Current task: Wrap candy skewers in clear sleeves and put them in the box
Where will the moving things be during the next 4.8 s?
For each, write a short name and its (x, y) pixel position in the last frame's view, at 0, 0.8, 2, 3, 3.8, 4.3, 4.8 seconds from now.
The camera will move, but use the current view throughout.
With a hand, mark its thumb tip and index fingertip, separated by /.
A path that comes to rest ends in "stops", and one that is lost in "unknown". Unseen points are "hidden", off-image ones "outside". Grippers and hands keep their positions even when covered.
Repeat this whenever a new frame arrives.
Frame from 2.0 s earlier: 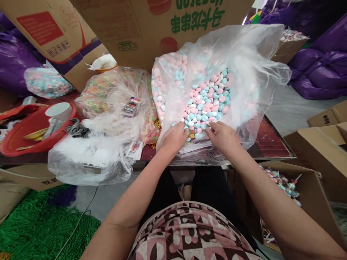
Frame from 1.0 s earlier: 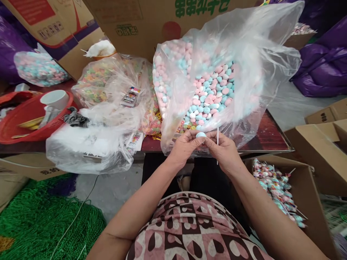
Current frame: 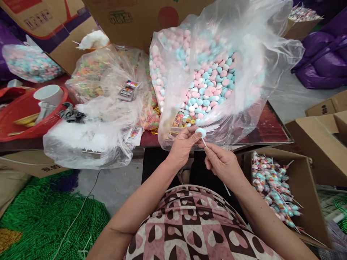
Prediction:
white skewer stick: (215, 164) (212, 156) (223, 136) (203, 140) (205, 143) stops
blue macaron candy: (201, 133) (201, 135) (222, 129) (199, 132) (201, 136) stops
yellow gummy candy: hidden hidden (193, 122) (191, 120) (193, 122) (194, 125) (198, 133)
left hand: (204, 132)/(200, 130) (203, 136)/(204, 133) (192, 120)/(196, 117) (191, 118)/(189, 119) (196, 120)/(194, 123) (196, 122)/(195, 123) (197, 120)/(202, 126)
right hand: (204, 148)/(197, 145) (210, 155)/(203, 158) (222, 139)/(216, 142) (203, 144)/(197, 144) (206, 148)/(199, 146) (206, 150)/(200, 148) (207, 149)/(201, 150)

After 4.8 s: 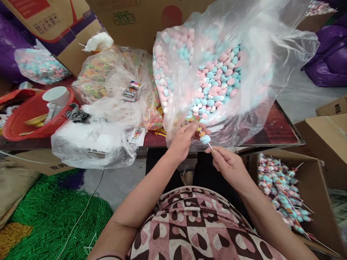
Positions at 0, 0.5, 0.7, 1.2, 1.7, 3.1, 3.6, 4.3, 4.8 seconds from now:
white skewer stick: (210, 147) (220, 142) (224, 121) (208, 117) (216, 119) (214, 149) (213, 151) (214, 145) (216, 147)
blue macaron candy: (205, 139) (217, 136) (221, 114) (202, 112) (215, 109) (210, 144) (210, 146) (212, 140) (213, 142)
yellow gummy candy: (202, 134) (216, 131) (218, 109) (198, 110) (214, 103) (206, 139) (206, 140) (212, 135) (211, 138)
pink and blue macaron candy: hidden hidden hidden hidden (201, 121) (196, 126) (199, 127) (211, 130) (209, 132)
left hand: (201, 120)/(206, 127) (206, 125)/(211, 125) (194, 122)/(198, 123) (201, 123)/(202, 123) (201, 120)/(201, 115) (200, 126)/(199, 120) (201, 129)/(205, 123) (210, 132)/(218, 124) (208, 125)/(214, 130)
right hand: (211, 150)/(205, 151) (216, 142)/(212, 146) (217, 122)/(215, 125) (204, 118)/(204, 116) (207, 117)/(209, 122) (214, 152)/(206, 151) (213, 151)/(207, 154) (213, 145)/(207, 147) (214, 148)/(213, 151)

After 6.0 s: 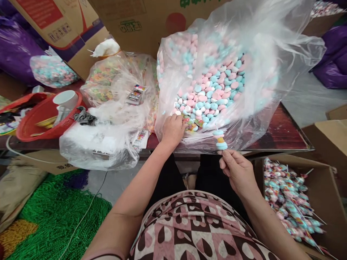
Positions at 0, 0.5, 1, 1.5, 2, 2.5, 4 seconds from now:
white skewer stick: (223, 150) (217, 148) (211, 146) (214, 148) (213, 150) (214, 150) (213, 153)
blue macaron candy: (222, 146) (216, 143) (209, 142) (212, 144) (211, 146) (212, 146) (211, 149)
yellow gummy candy: (220, 140) (214, 138) (206, 136) (208, 139) (208, 140) (210, 141) (208, 144)
pink and blue macaron candy: (218, 134) (212, 132) (203, 131) (204, 133) (206, 135) (207, 134) (206, 139)
orange-green gummy candy: hidden hidden (193, 124) (196, 125) (201, 126) (201, 125) (203, 132)
left hand: (185, 123)/(183, 121) (186, 123)/(184, 125) (193, 121)/(194, 120) (197, 125)/(197, 127) (201, 129)/(205, 126) (200, 124)/(201, 121) (205, 130)/(208, 127)
right hand: (223, 151)/(219, 153) (218, 149)/(214, 152) (212, 149)/(208, 149) (215, 150)/(209, 150) (214, 151)/(209, 154) (215, 152)/(209, 153) (213, 154)/(208, 156)

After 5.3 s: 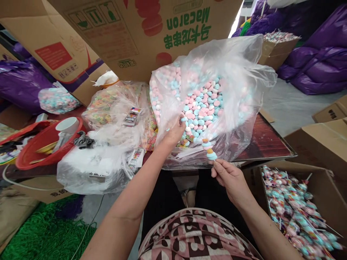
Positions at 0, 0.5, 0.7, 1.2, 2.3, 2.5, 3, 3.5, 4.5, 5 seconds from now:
white skewer stick: (214, 160) (214, 138) (216, 123) (208, 119) (214, 154) (214, 172) (215, 173) (218, 175) (205, 172) (206, 167)
blue macaron candy: (212, 156) (213, 133) (214, 118) (206, 115) (213, 149) (211, 167) (212, 168) (214, 171) (205, 166) (204, 162)
yellow gummy candy: (210, 151) (212, 128) (212, 113) (203, 111) (212, 142) (208, 161) (209, 163) (210, 165) (204, 160) hidden
pink and blue macaron candy: (208, 146) (210, 122) (210, 108) (201, 107) (211, 136) (204, 155) (205, 157) (206, 161) (203, 155) hidden
orange-green gummy candy: (206, 141) (210, 116) (208, 104) (199, 103) (209, 129) (201, 148) (202, 152) (203, 155) hidden hidden
blue macaron candy: hidden (185, 131) (181, 126) (187, 132) (191, 145) (194, 144) (197, 147) (200, 151) (196, 147) (195, 145)
left hand: (184, 123)/(184, 119) (190, 128)/(189, 128) (185, 126)/(184, 128) (186, 131)/(187, 130) (195, 142)/(198, 142) (195, 142)/(198, 137) (198, 145)/(200, 138) (202, 151)/(205, 143) (202, 147)/(205, 146) (204, 146)/(200, 139)
right hand: (213, 161)/(210, 163) (210, 138)/(209, 141) (211, 124)/(209, 125) (205, 120)/(205, 119) (211, 157)/(206, 158) (213, 174)/(206, 174) (214, 176)/(208, 176) (215, 177)/(210, 180) (204, 171)/(199, 175) (211, 172)/(206, 172)

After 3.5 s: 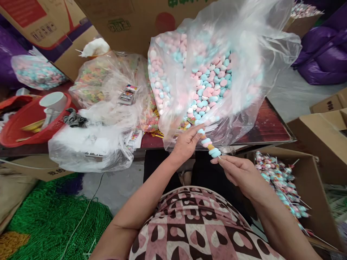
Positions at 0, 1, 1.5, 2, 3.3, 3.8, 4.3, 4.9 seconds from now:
white skewer stick: (219, 156) (206, 152) (208, 148) (210, 156) (276, 122) (263, 129) stops
blue macaron candy: (215, 152) (206, 147) (205, 143) hidden (274, 117) (259, 120) stops
yellow gummy candy: (211, 147) (205, 141) hidden hidden (271, 113) hidden hidden hidden
pink and blue macaron candy: (207, 142) (204, 136) hidden hidden (269, 109) hidden hidden hidden
orange-green gummy candy: (204, 137) hidden hidden hidden (267, 106) hidden hidden hidden
blue macaron candy: (201, 132) (198, 128) (197, 125) (203, 136) (265, 103) hidden hidden hidden
left hand: (204, 133)/(207, 125) (205, 128)/(206, 128) (207, 127)/(203, 121) (213, 137)/(211, 141) (198, 131)/(199, 128) (194, 131)/(198, 129) (196, 137)/(196, 137) (195, 136)/(196, 137)
right hand: (216, 157)/(209, 161) (204, 152)/(198, 156) (211, 153)/(205, 153) (207, 156)/(205, 163) (274, 123)/(268, 127) (223, 128)/(218, 128) (210, 132)/(211, 134) (211, 131)/(208, 133)

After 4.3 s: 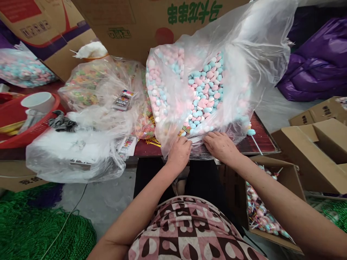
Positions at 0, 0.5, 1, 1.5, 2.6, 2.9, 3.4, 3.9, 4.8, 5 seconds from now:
large clear bag of pastel candies: (202, 94) (202, 94) (202, 94) (202, 100) (200, 105) (197, 105) (195, 109) (193, 110) stops
left hand: (191, 146)/(192, 146) (191, 145)/(192, 146) (194, 146)/(195, 145) (194, 136)/(201, 127) (149, 121)/(150, 121) (153, 120)/(152, 119) (174, 93)/(171, 80) (199, 85)/(196, 70) (172, 97)/(170, 79) (155, 97)/(156, 89)
right hand: (204, 141)/(206, 143) (205, 140)/(203, 142) (207, 146)/(200, 146) (208, 140)/(203, 142) (254, 80)/(245, 78) (237, 81)/(230, 73) (201, 99)/(193, 95) (196, 106)/(187, 105) (209, 77)/(205, 82) (201, 85)/(198, 87)

